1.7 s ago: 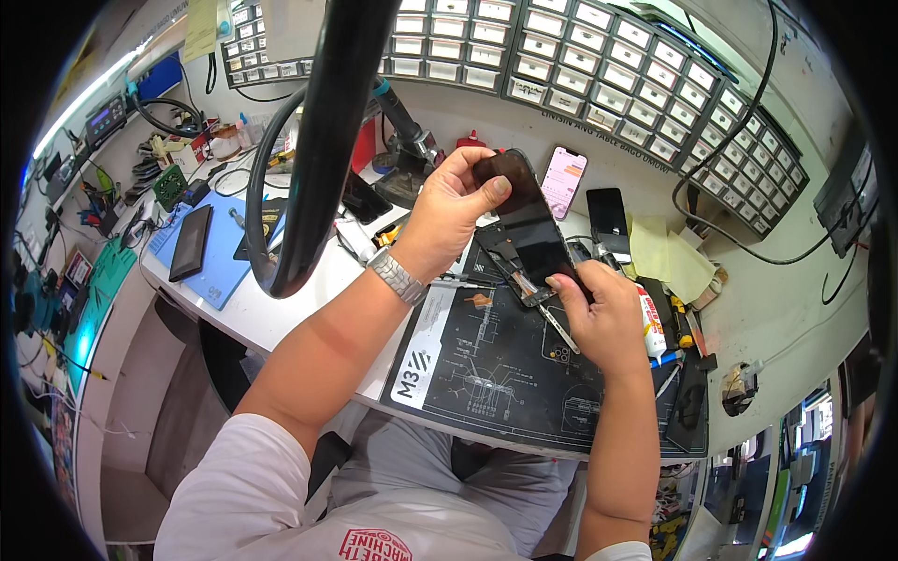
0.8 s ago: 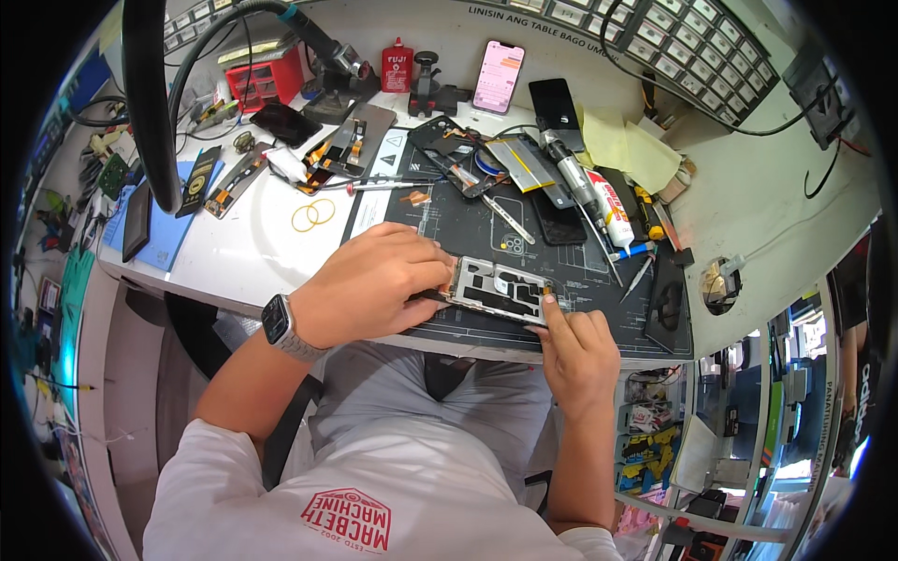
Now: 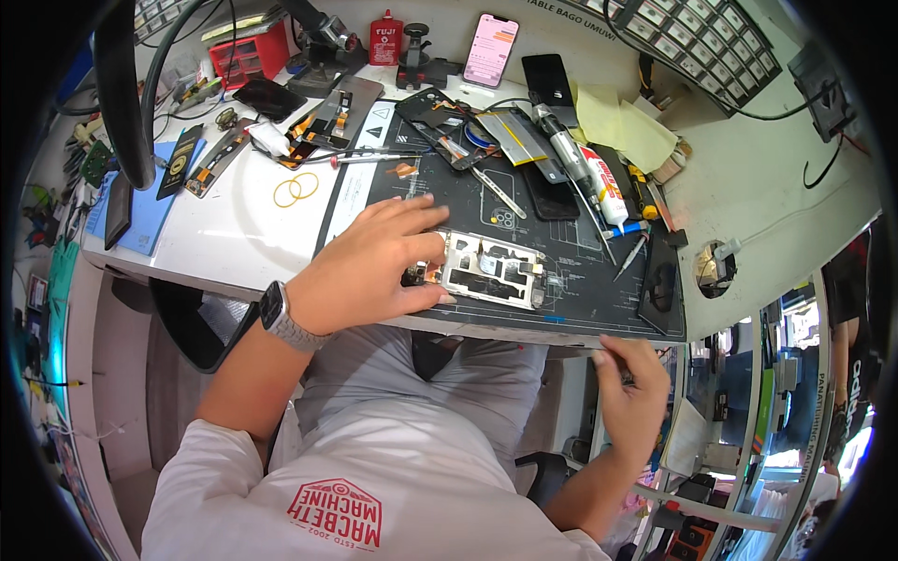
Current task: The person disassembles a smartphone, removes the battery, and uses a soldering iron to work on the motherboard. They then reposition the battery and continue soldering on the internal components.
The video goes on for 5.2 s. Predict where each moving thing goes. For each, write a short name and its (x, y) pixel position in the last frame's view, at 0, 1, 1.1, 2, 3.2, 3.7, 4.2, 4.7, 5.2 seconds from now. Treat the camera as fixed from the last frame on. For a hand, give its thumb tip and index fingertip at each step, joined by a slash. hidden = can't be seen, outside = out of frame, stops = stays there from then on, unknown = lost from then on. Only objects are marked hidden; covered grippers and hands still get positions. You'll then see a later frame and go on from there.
opened smartphone with exposed internals: (477, 269) (423, 154) (413, 154) (473, 264) (450, 258) stops
left hand: (438, 292)/(432, 265) (367, 154)/(365, 135) (358, 154)/(355, 136) (441, 238)/(450, 223) (437, 290)/(433, 247) (436, 293)/(433, 246) (437, 306)/(439, 256) (434, 297)/(441, 252) (435, 311)/(441, 245)
right hand: (596, 362)/(605, 343) (445, 338)/(459, 254) (431, 344)/(448, 256) (517, 302)/(538, 247) (475, 266)/(470, 243) (473, 267)/(463, 250) stops

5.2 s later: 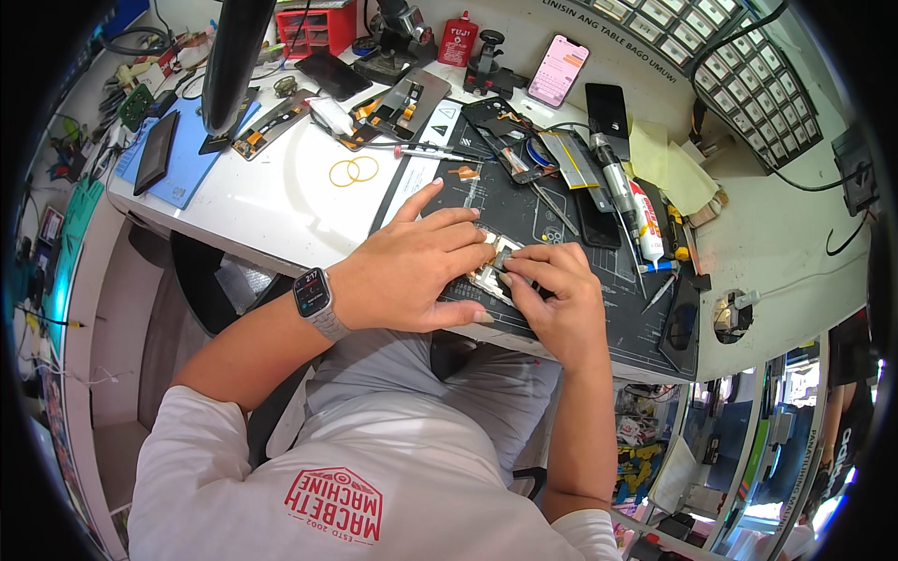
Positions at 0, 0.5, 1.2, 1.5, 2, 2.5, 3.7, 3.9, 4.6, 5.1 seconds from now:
opened smartphone with exposed internals: (495, 268) (497, 270) (497, 268) (493, 268) (496, 269) (494, 270) (514, 279) (526, 282) (550, 311) (551, 312)
left hand: (474, 316)/(490, 253) (480, 307)/(492, 253) (462, 300)/(473, 266) (465, 300)/(480, 255) (468, 296)/(490, 254) (461, 302)/(483, 258) (494, 337)/(507, 266) (505, 344)/(513, 268) (547, 290)/(548, 284) (548, 288)/(550, 282)
right hand: (514, 280)/(510, 264) (515, 283)/(516, 263) (530, 300)/(513, 266) (532, 296)/(508, 263) (535, 290)/(506, 256) (529, 291)/(500, 257) (533, 328)/(530, 283) (571, 318)/(582, 282) (571, 325)/(579, 295) (570, 326)/(575, 293)

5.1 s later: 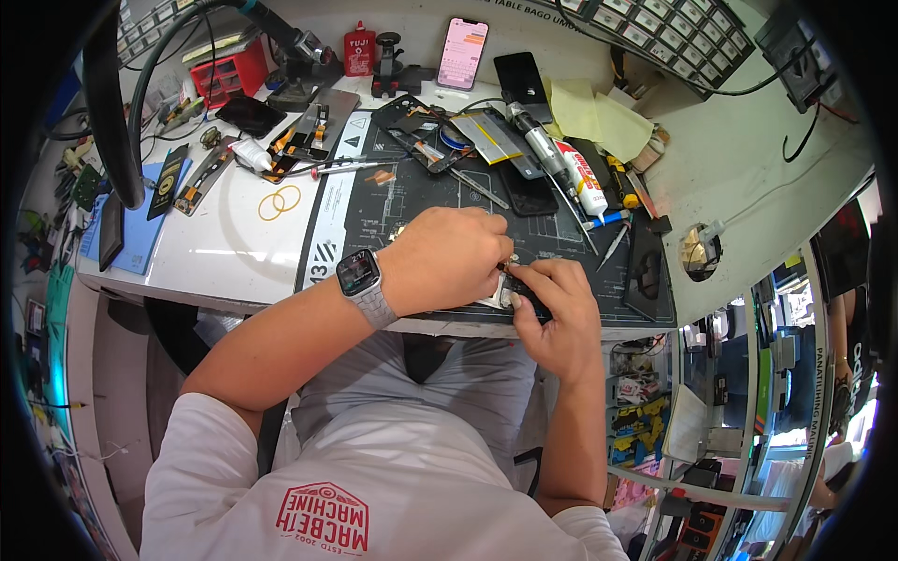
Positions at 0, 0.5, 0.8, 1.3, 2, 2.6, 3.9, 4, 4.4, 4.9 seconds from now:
right hand: (522, 301)/(517, 268) (516, 304)/(515, 271) (514, 305)/(516, 271) (512, 305)/(516, 269) (509, 310)/(513, 274) (512, 308)/(514, 273) (513, 313)/(516, 266) stops

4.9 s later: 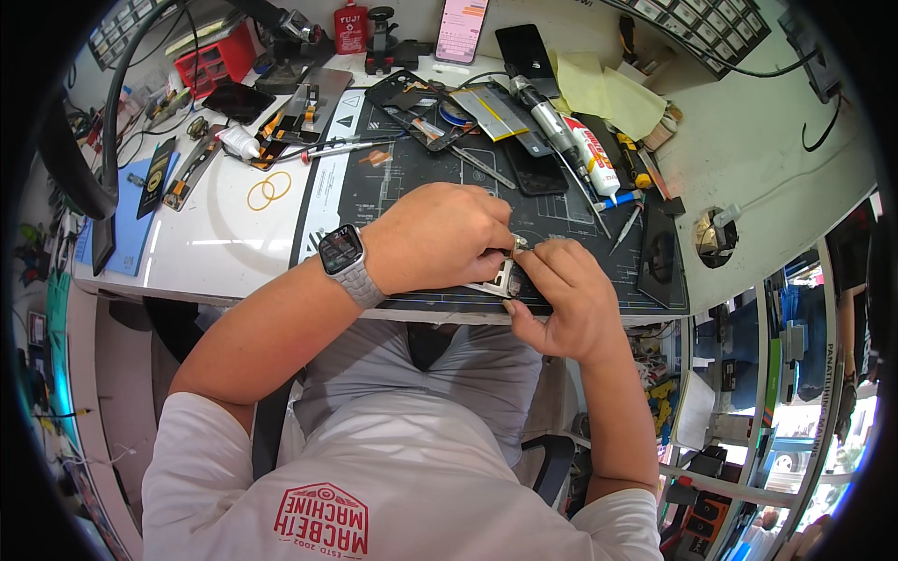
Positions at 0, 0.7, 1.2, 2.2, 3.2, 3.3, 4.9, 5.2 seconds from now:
opened smartphone with exposed internals: (495, 279) (500, 273) (506, 276) (498, 272) (422, 248) stops
phone battery with yellow edges: (488, 112) (488, 112) (488, 112) (488, 112) (493, 104) (501, 98) (469, 109) (472, 118)
black phone back housing frame: (415, 109) (415, 109) (415, 109) (415, 109) (433, 115) (436, 113) hidden (409, 107)
left hand: (492, 259)/(498, 249) (478, 265)/(489, 252) (476, 268)/(496, 257) (485, 271)/(500, 260) (409, 96)/(413, 91) (415, 98)/(419, 91) (447, 81)/(446, 78) (464, 98)/(455, 83)
right hand: (515, 303)/(521, 251) (510, 295)/(524, 272) (517, 306)/(518, 259) (525, 297)/(524, 256) (510, 127)/(518, 110) (519, 121)/(527, 108) (667, 212)/(669, 203) (676, 206)/(676, 195)

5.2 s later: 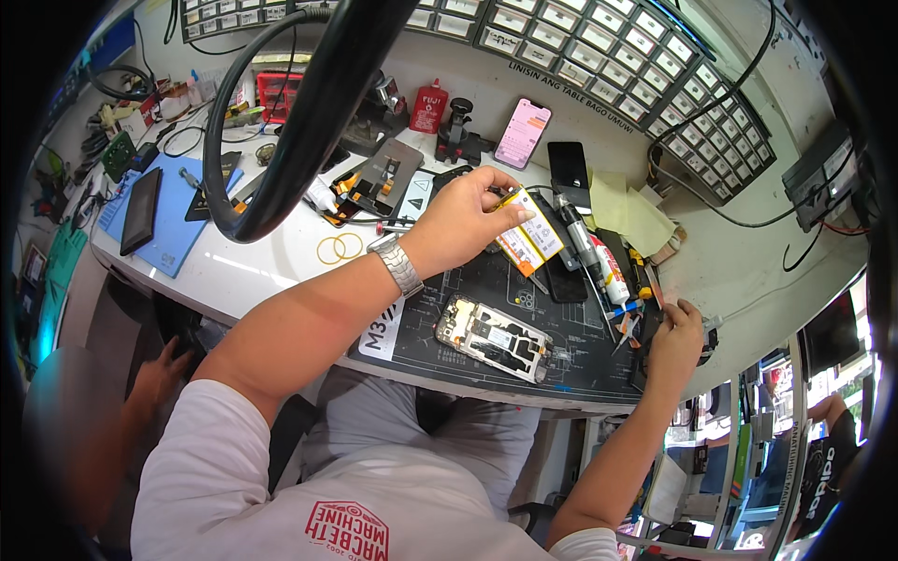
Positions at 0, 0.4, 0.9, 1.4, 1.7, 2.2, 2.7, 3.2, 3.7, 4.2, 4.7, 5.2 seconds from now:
opened smartphone with exposed internals: (494, 339) (494, 339) (494, 339) (494, 339) (494, 339) (492, 336) (495, 340) (479, 332) (471, 331) (471, 326) (484, 341) (484, 339)
phone battery with yellow edges: (528, 231) (538, 266) (549, 280) (505, 335) (501, 337) (504, 340) (505, 343) (494, 337) (487, 341) (483, 343) (501, 343) (508, 332)
black phone back housing frame: (449, 182) (449, 182) (449, 182) (449, 182) (449, 182) (449, 182) (449, 182) (449, 182) (449, 182) (449, 182) (449, 182) (487, 218)
left hand: (525, 212)/(516, 194) (542, 249)/(534, 242) (551, 257)/(545, 256) (518, 193)/(511, 189) (481, 287)/(484, 272) (474, 351)/(485, 319) (471, 351)/(479, 320) (467, 387)/(474, 331) (469, 385)/(469, 339) (467, 386)/(474, 335) (478, 375)/(475, 314) (441, 205)/(454, 202)
right hand: (668, 315)/(670, 305) (513, 293)/(564, 233) (525, 307)/(574, 249) (503, 369)/(516, 309) (500, 372)/(511, 319) (499, 370)/(509, 318) (512, 376)/(528, 327) (485, 362)/(492, 315) (476, 372)/(481, 316) (474, 368)/(477, 316) (506, 379)/(527, 325) (505, 376)/(527, 323)

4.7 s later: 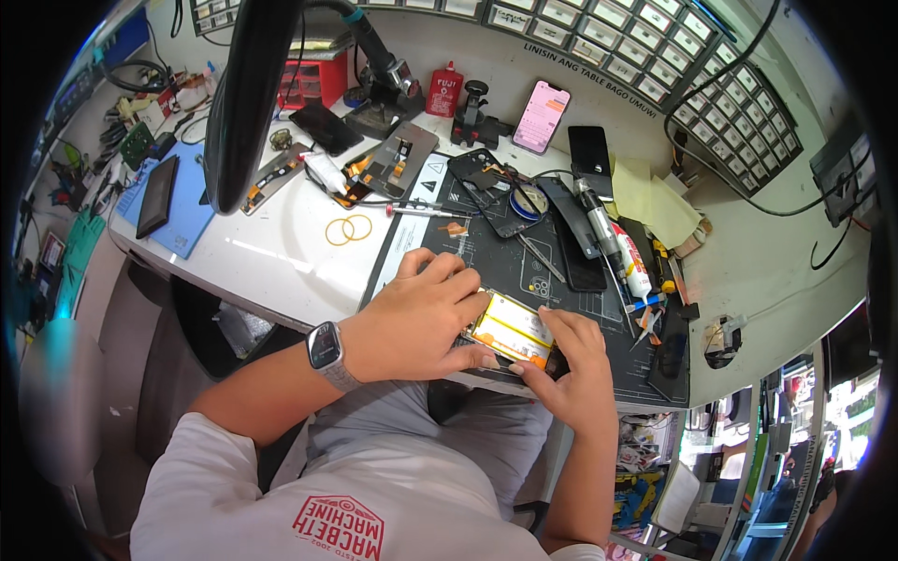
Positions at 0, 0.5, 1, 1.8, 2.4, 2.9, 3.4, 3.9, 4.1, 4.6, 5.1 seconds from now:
black phone back housing frame: (494, 192) (500, 198) (548, 144) (519, 288) (495, 316) (553, 370) (503, 373) (484, 365) stops
left hand: (487, 364)/(487, 300) (457, 188)/(471, 185) (500, 133)/(501, 131) (536, 267)/(538, 269) (497, 297)/(514, 282) (480, 367)/(527, 344) (441, 381)/(462, 343) (428, 377)/(461, 314) (432, 368)/(461, 312) (427, 353)/(459, 311) (439, 349)/(468, 318)
right hand: (518, 370)/(542, 313) (517, 367)/(542, 312) (536, 359)/(563, 312) (501, 328)/(553, 255) (490, 365)/(507, 328) (490, 358)/(495, 330) (480, 351)/(484, 322) (479, 353)/(480, 325) stops

